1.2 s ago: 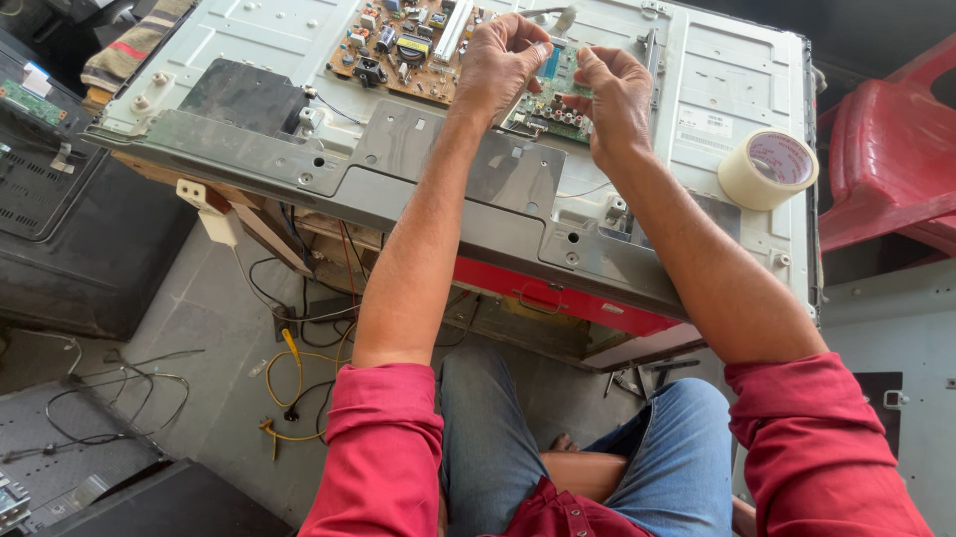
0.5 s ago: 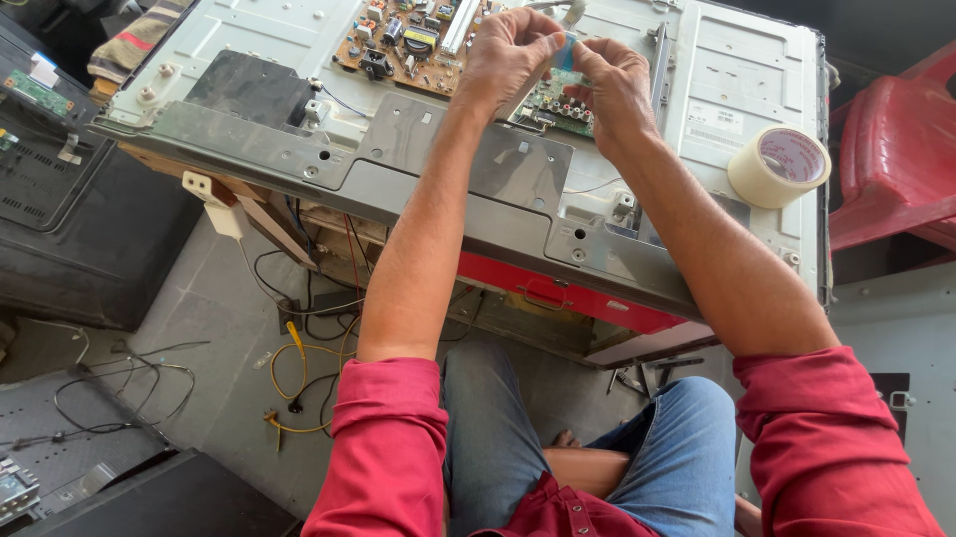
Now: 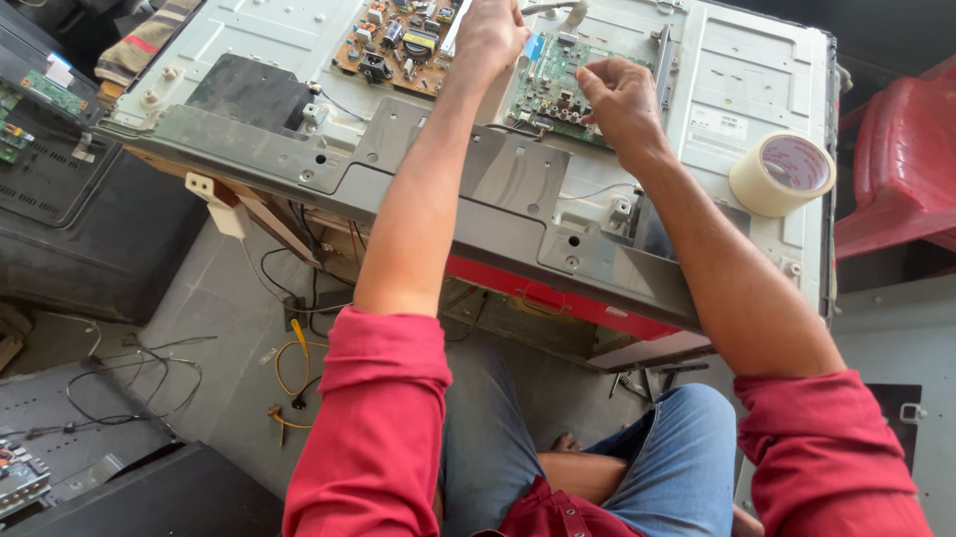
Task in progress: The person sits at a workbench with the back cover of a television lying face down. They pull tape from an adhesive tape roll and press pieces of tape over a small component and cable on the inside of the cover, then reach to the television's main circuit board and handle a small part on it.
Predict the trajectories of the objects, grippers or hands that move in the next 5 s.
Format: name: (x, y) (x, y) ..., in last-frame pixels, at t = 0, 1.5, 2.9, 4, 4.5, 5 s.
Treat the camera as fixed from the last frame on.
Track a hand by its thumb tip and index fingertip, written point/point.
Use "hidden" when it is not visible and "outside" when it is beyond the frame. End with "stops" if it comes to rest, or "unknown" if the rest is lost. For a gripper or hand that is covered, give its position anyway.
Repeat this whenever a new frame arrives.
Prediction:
roll of adhesive tape: (781, 173) (781, 173) (781, 173) (781, 173) (818, 315) (847, 430)
left hand: (539, 23)/(528, 23) (530, 39)/(523, 40) (536, 51)/(529, 44) unknown
right hand: (582, 71)/(581, 73) (589, 85)/(589, 90) (588, 79)/(579, 41) unknown

